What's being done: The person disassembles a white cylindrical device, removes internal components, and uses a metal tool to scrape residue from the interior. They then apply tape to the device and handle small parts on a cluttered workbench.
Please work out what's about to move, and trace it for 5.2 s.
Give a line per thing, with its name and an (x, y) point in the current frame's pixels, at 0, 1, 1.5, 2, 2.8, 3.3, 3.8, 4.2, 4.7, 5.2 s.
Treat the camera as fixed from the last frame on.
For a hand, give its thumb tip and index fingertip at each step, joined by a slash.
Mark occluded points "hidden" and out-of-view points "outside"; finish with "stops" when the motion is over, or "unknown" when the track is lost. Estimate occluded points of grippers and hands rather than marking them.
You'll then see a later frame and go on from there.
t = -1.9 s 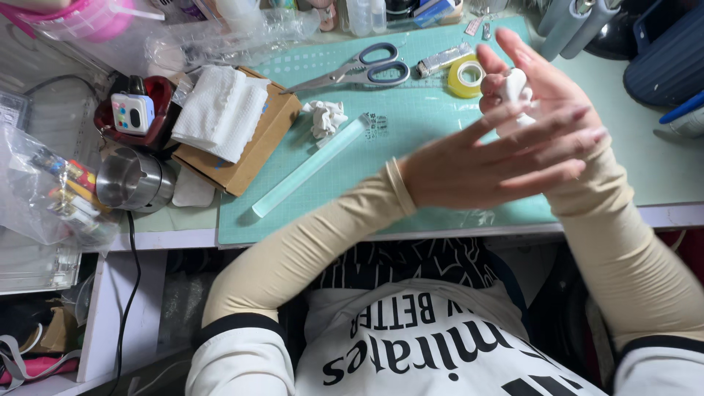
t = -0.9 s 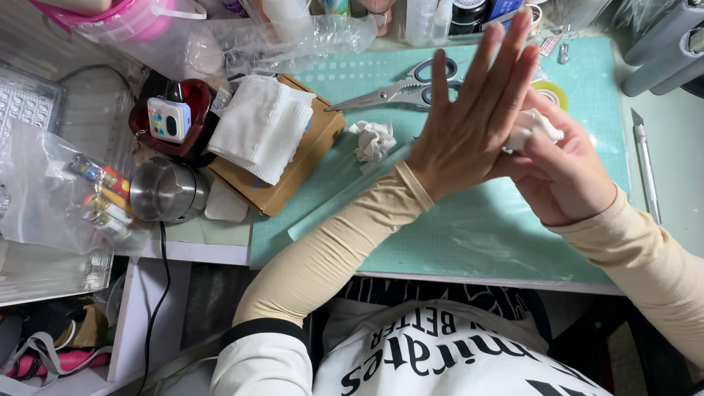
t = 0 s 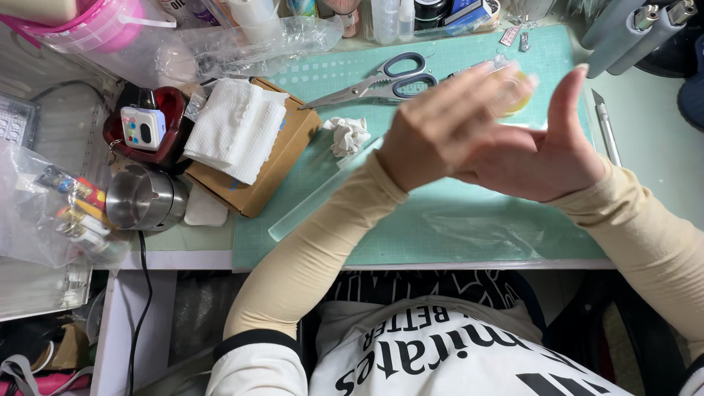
white clay lump: hidden (622, 127) (520, 105) (579, 119) hidden hidden hidden hidden (507, 162) hidden
crumpled white tissue: (347, 135) (347, 126) (405, 49) (355, 99) (332, 123) stops
left hand: (517, 143)/(524, 78) (352, 147)/(349, 98) (410, 59)/(412, 57) (361, 117)/(348, 100) (435, 58)/(443, 36) (412, 61)/(438, 51) (413, 64)/(444, 59) (411, 68)/(443, 66) (410, 64)/(441, 62) (410, 61)/(442, 59)
right hand: (576, 63)/(441, 114) (619, 102)/(589, 118) (549, 60)/(512, 27) (620, 36)/(593, 124) (452, 204)/(437, 129) (466, 187)/(441, 113) (496, 231)/(465, 148) (470, 217)/(445, 144) (469, 200)/(458, 103) (499, 87)/(485, 78)

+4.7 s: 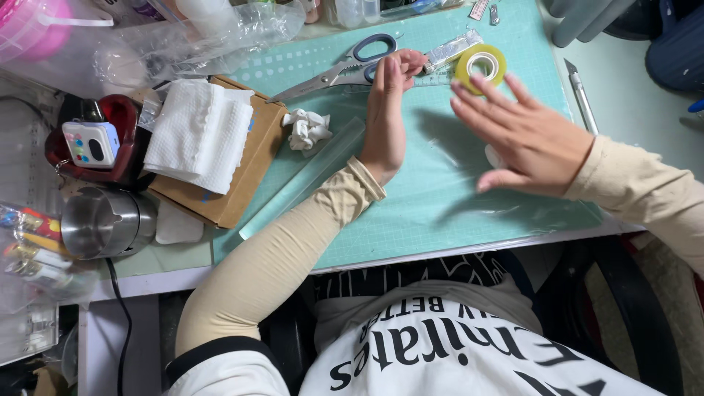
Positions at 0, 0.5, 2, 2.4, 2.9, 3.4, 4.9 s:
left hand: (386, 59)/(417, 54) (387, 56)/(419, 52) (390, 61)/(416, 59) (385, 59)/(415, 57) (377, 62)/(411, 58) (368, 64)/(407, 59) (369, 62)/(407, 59)
right hand: (459, 197)/(439, 98) (480, 78)/(465, 69) (441, 171)/(410, 104) (444, 187)/(420, 122) (439, 221)/(422, 139) (466, 215)/(446, 107) (457, 211)/(424, 111)

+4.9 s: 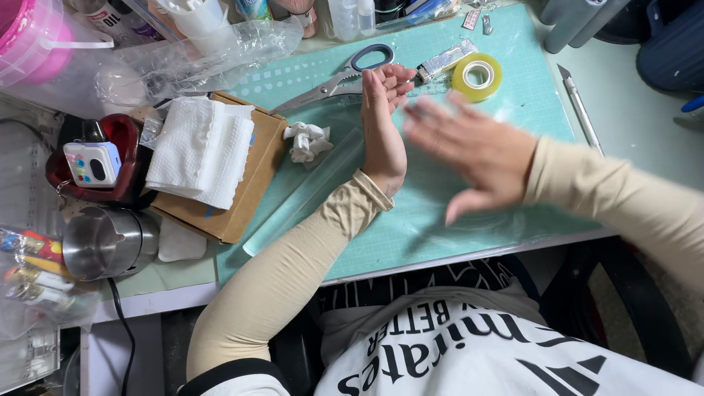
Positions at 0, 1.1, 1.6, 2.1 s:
right hand: (458, 218)/(421, 122) (478, 251)/(425, 179) (479, 261)/(428, 159) (494, 265)/(433, 163)

